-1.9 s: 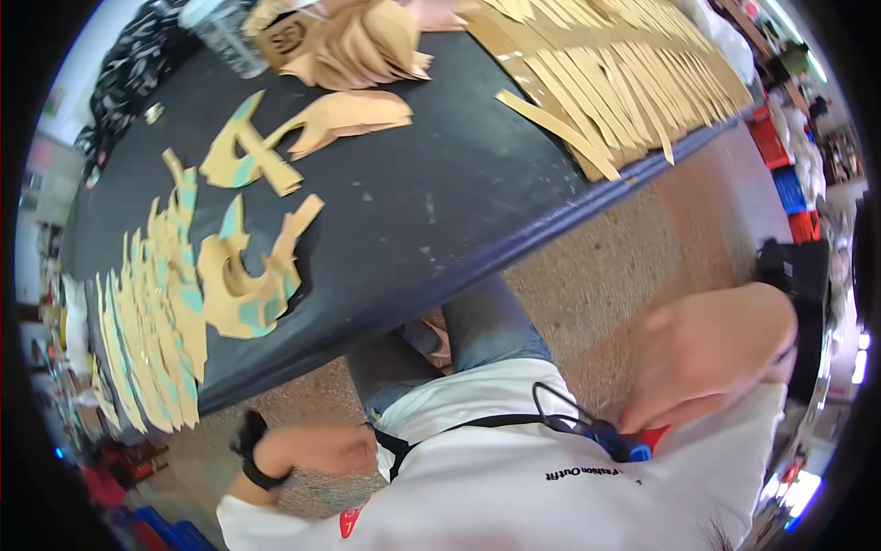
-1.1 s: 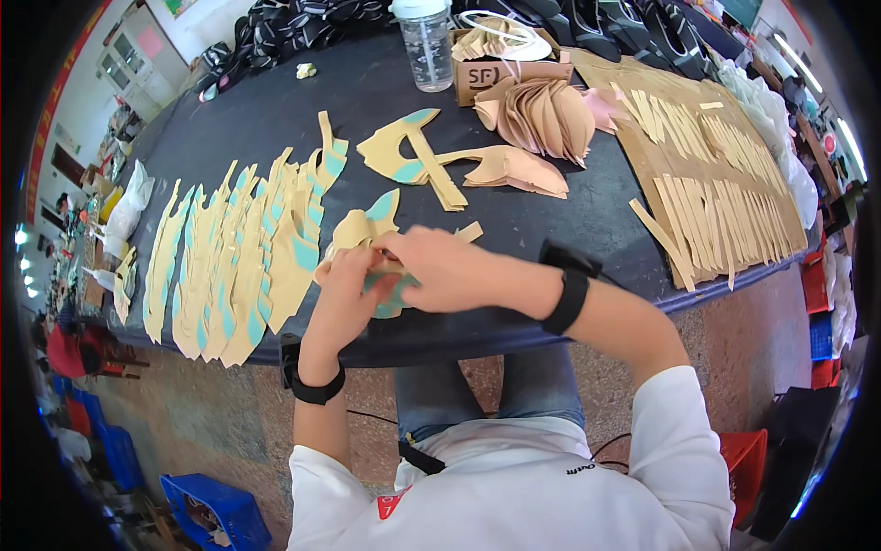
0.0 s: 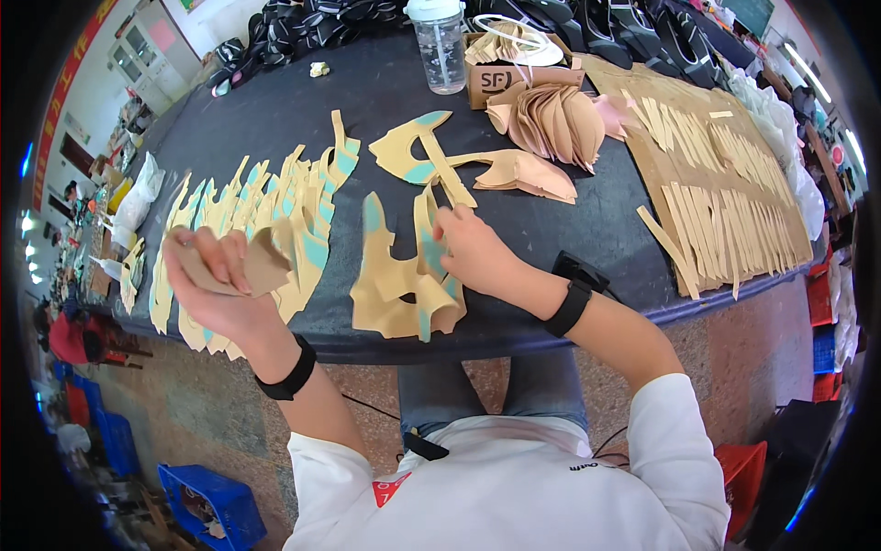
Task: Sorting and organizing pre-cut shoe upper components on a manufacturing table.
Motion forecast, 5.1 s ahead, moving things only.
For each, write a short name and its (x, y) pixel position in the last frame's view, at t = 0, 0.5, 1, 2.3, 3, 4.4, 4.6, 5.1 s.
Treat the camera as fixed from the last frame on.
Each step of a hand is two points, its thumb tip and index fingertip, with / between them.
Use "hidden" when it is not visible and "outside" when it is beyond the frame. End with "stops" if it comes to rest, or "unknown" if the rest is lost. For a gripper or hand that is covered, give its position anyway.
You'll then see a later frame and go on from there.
tan shoe upper piece with teal patches: (251, 264) (466, 345) (535, 323) (553, 333) (553, 333) (533, 335) (518, 329) (514, 322)
narrow tan strip: hidden hidden hidden (584, 305) (527, 277) (487, 271) (501, 268) (494, 277)
tan shoe upper piece with teal patches: (385, 282) (444, 269) stops
left hand: (169, 243)/(189, 238) (360, 249)/(411, 209) (500, 276)/(484, 231) (554, 308)/(560, 282) (562, 314)/(562, 309) (529, 276)/(525, 281) (456, 246)/(457, 253) (517, 336)/(493, 292)
right hand: (447, 254)/(442, 233) (506, 297)/(468, 248) (638, 252)/(638, 220) (576, 282)/(542, 245) (498, 246)/(490, 227) (558, 310)/(543, 288) (563, 309)/(548, 288) (555, 351)/(545, 338)

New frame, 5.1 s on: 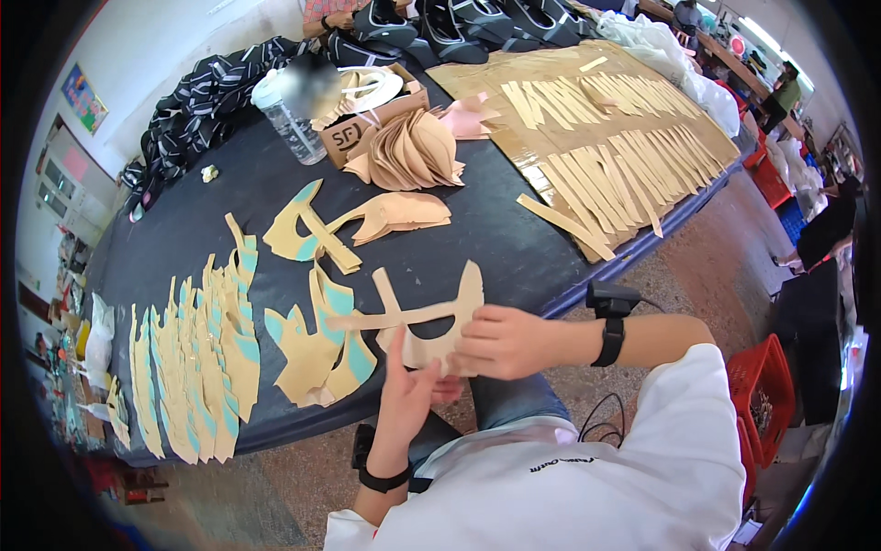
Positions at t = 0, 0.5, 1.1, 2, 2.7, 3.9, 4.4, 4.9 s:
tan shoe upper piece with teal patches: (434, 350) (425, 366) (431, 373) (420, 375) (418, 378) (434, 377) stops
narrow tan strip: (396, 318) (420, 317) (363, 285) (428, 338) (427, 337) (371, 294) stops
pinkish-tan toe piece: hidden hidden (450, 90) (452, 270) (475, 232) (485, 253) stops
left hand: (438, 363)/(406, 330) (392, 326)/(374, 277) (443, 330)/(439, 284) (420, 285)/(414, 285) (430, 278)/(428, 287) (446, 303)/(435, 307) stops
right hand: (479, 364)/(462, 356) (443, 275)/(444, 261) (458, 88)/(464, 88) (497, 300)/(484, 295) (478, 276)/(475, 267) (491, 310)/(469, 292) stops

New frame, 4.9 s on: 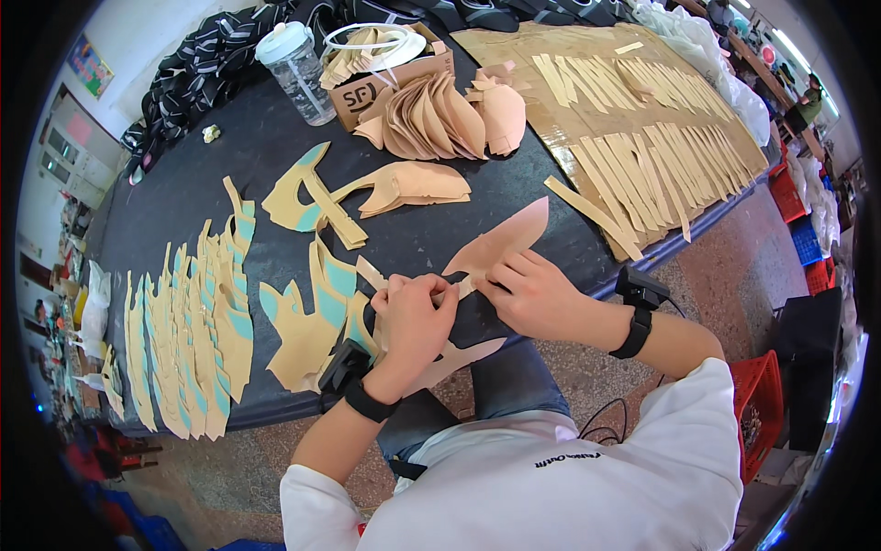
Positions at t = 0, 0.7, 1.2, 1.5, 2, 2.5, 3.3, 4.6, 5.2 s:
tan shoe upper piece with teal patches: (438, 369) (437, 370) (440, 369) (441, 369) (440, 369) (441, 369) (463, 358) (403, 316) (287, 211)
narrow tan strip: (372, 274) (372, 274) (371, 274) (371, 274) (372, 273) (372, 273) (371, 273) (409, 316) (318, 194)
pinkish-tan toe piece: (502, 240) (504, 240) (502, 240) (503, 239) (504, 240) (503, 240) (505, 242) (478, 251) (410, 170)
left hand: (454, 289)/(445, 290) (455, 289)/(444, 290) (458, 291)/(447, 292) (455, 289)/(445, 290) (455, 287)/(447, 290) (458, 290)/(446, 290) (453, 291)/(442, 285) (438, 384)/(452, 352) (271, 163)/(284, 162)
right hand: (502, 304)/(485, 281) (502, 304)/(486, 282) (502, 304)/(486, 282) (503, 304)/(485, 281) (503, 304)/(485, 280) (503, 304)/(485, 281) (495, 310)/(486, 290) (512, 253)/(501, 245) (400, 146)/(393, 148)

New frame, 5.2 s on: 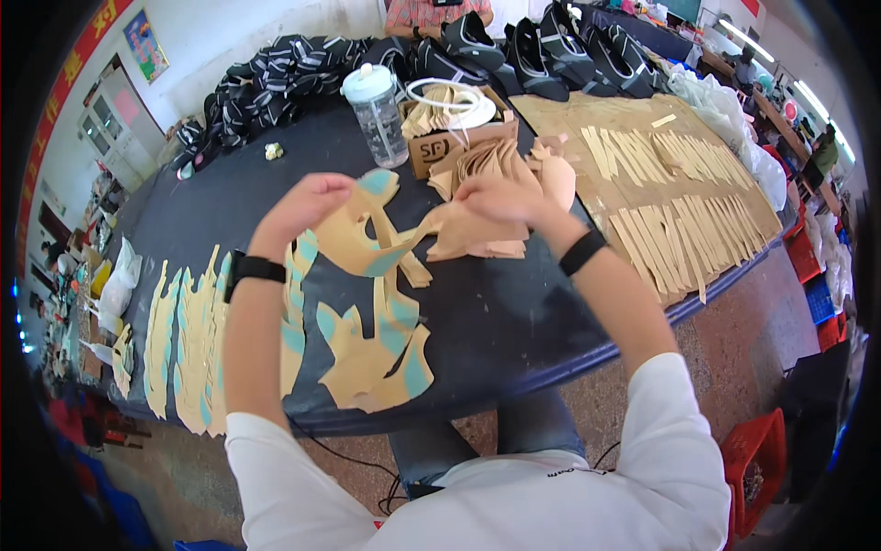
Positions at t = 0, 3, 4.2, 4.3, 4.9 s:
narrow tan strip: (384, 234) (398, 249) stops
tan shoe upper piece with teal patches: (361, 361) (361, 361) (461, 383) (466, 386) (488, 382)
left hand: (349, 197)/(360, 199) (368, 382)/(363, 345) (445, 343)/(437, 306) (442, 343)/(431, 303) (457, 373)/(442, 326)
right hand: (467, 204)/(459, 204) (628, 416)/(621, 411) (510, 342)/(510, 324) (510, 349)/(506, 338) (599, 194)/(603, 194)

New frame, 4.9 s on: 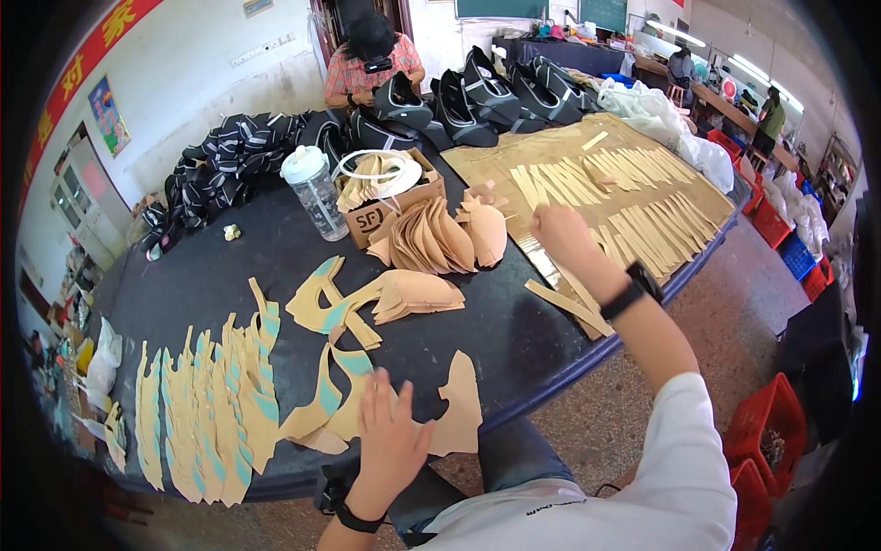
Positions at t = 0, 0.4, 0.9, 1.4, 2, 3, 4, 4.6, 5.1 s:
tan shoe upper piece with teal patches: (452, 427) (450, 431) (453, 429) (445, 435) (445, 435) (448, 433) (448, 432) (445, 433) (436, 463)
narrow tan strip: hidden hidden (526, 176) (458, 389) (401, 392) (407, 396) (410, 391) (419, 401) (420, 404)
left hand: (418, 424)/(396, 383) (422, 439)/(408, 399) (435, 423)/(424, 384) (460, 395)/(456, 380) (415, 393)/(416, 391) (424, 395)/(423, 398) (427, 394)/(424, 395) (427, 439)/(396, 410) (410, 472)/(428, 458)
right hand: (531, 231)/(536, 230) (526, 209)/(526, 208) (525, 184)/(529, 181) (428, 351)/(414, 340) (403, 358)/(402, 353) (458, 398)/(447, 396) (474, 402)/(445, 398) (507, 333)/(496, 317) (488, 331)/(488, 325)

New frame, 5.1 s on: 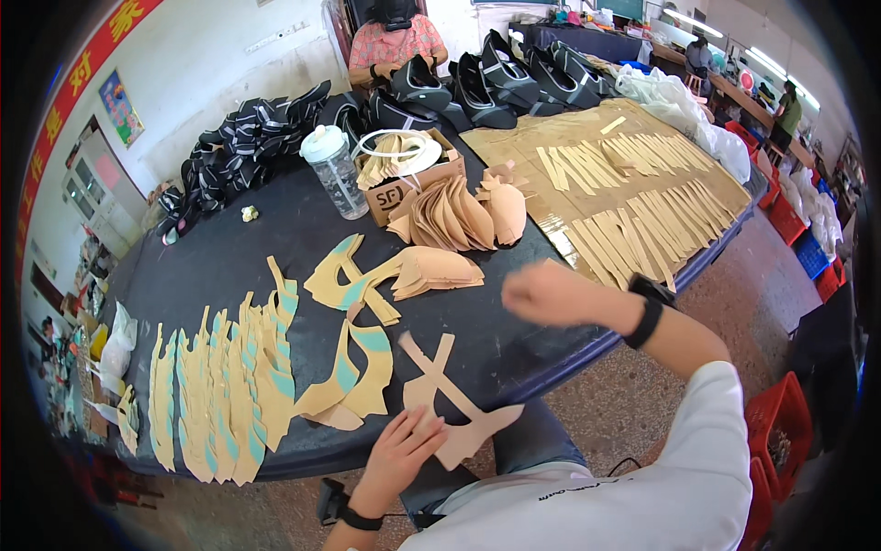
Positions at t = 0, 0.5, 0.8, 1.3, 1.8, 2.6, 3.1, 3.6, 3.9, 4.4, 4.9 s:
tan shoe upper piece with teal patches: (454, 438) (450, 437) (447, 434) (453, 433) (453, 433) (452, 430) (432, 400) (333, 310) (337, 284) (332, 279) (338, 283)
narrow tan strip: (440, 377) (460, 399) (457, 398) (459, 403) (462, 409) (460, 410) (441, 374) (381, 302) (379, 299) (375, 294) (378, 292)
pinkish-tan toe piece: hidden (473, 224) (499, 302) (504, 295) (509, 310) (512, 312) (513, 311) (469, 266) (431, 274) (447, 266) (447, 266)
left hand: (427, 448)/(446, 433) (457, 370)/(453, 363) (452, 348)/(444, 347) (460, 345)/(458, 352) (466, 348)/(460, 350) (469, 348)/(462, 353) (462, 446)/(482, 424) (335, 296)/(352, 275) (334, 273)/(341, 261) (336, 261)/(330, 251) (338, 261)/(332, 257)
right hand: (512, 305)/(513, 300) (493, 251)/(490, 244) (533, 317)/(513, 300) (488, 337)/(481, 313) (506, 370)/(493, 349) (494, 366)/(485, 348) (523, 362)/(499, 353) (481, 251)/(476, 251) (436, 251)/(435, 250) (395, 295)/(397, 281) (392, 310)/(396, 299)

